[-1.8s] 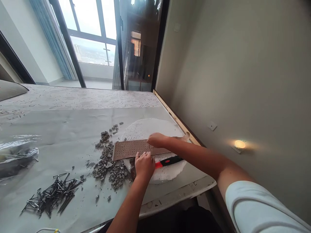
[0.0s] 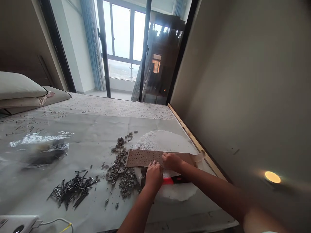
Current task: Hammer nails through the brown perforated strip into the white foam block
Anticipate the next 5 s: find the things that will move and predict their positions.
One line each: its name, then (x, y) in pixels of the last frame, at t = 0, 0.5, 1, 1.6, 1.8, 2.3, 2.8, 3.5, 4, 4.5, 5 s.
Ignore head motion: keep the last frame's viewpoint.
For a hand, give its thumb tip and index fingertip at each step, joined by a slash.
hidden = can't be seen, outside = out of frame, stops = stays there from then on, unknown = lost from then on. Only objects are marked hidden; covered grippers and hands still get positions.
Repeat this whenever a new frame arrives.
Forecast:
left hand: (160, 167)/(162, 170) (159, 159)/(164, 164) (161, 161)/(164, 167) (160, 163)/(162, 165) (160, 164)/(162, 166) (159, 164)/(162, 168) (159, 166)/(162, 167) (160, 167)/(162, 165) (165, 172)/(165, 167) (159, 167)/(162, 167) (159, 166)/(162, 166)
right hand: (167, 161)/(165, 162) (163, 159)/(163, 161) (168, 161)/(168, 163) (166, 162)/(165, 162) (165, 161)/(165, 161) (164, 162)/(164, 161) (164, 164)/(162, 162) (161, 166)/(162, 164) (161, 164)/(161, 165) (163, 163)/(162, 162) (164, 163)/(165, 164)

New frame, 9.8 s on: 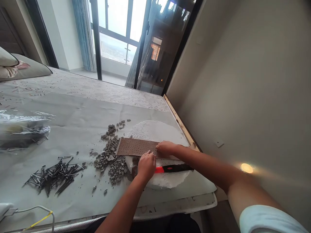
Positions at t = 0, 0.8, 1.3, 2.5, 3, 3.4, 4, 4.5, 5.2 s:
left hand: (155, 156)/(156, 159) (155, 156)/(156, 159) (155, 156)/(156, 158) (154, 148)/(155, 154) (149, 147)/(150, 152) (151, 147)/(152, 151) stops
right hand: (160, 153)/(160, 152) (158, 152)/(159, 149) (160, 150)/(159, 149) (155, 150)/(152, 150) (159, 150)/(159, 151) stops

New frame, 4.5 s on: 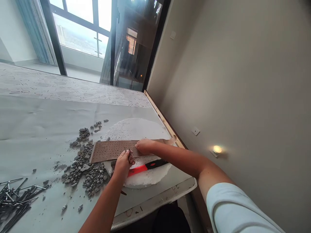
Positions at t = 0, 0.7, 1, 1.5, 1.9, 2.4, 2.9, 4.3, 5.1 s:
right hand: (140, 151)/(139, 151) (140, 152)/(139, 152) (140, 152)/(140, 152) (140, 152)/(140, 153) (140, 148)/(141, 149) (141, 150)/(142, 152) (142, 154)/(143, 155) (151, 147)/(151, 149) (150, 151)/(149, 153)

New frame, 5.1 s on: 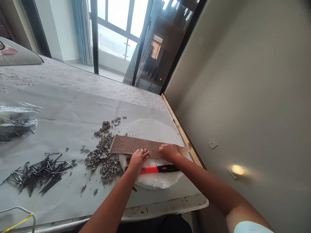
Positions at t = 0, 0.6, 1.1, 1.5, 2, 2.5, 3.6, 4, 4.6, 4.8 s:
left hand: (144, 149)/(144, 150) (143, 150)/(143, 151) (142, 148)/(144, 149) (160, 153)/(159, 159) (169, 175)/(166, 179) (163, 172)/(161, 177) (161, 174)/(158, 178) (156, 158)/(156, 164) (148, 145)/(146, 148) (148, 143)/(147, 145)
right hand: (164, 153)/(162, 154) (163, 153)/(162, 153) (171, 152)/(169, 152) (174, 152)/(175, 145) (165, 161)/(159, 139) (156, 162)/(154, 141) (157, 156)/(153, 137) (157, 157)/(154, 138) (158, 147)/(155, 149) (158, 156)/(159, 161)

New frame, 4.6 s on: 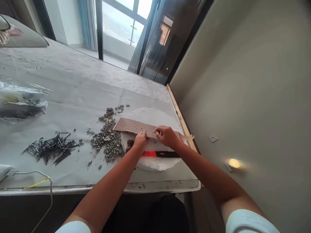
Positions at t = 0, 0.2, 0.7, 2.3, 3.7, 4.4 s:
brown perforated strip: (149, 130) (147, 130) (153, 123) (154, 126) (151, 128) (150, 129)
metal nail: hidden hidden hidden (150, 134) (152, 124) (145, 130)
left hand: (147, 131)/(145, 134) (147, 130)/(146, 132) (145, 124)/(143, 124) (145, 128)/(143, 128) (145, 129)/(145, 131) (146, 130)/(146, 130)
right hand: (155, 134)/(153, 135) (156, 142)/(156, 146) (156, 133)/(155, 133) (151, 131)/(152, 131) (151, 120)/(149, 120) (145, 128)/(144, 130)

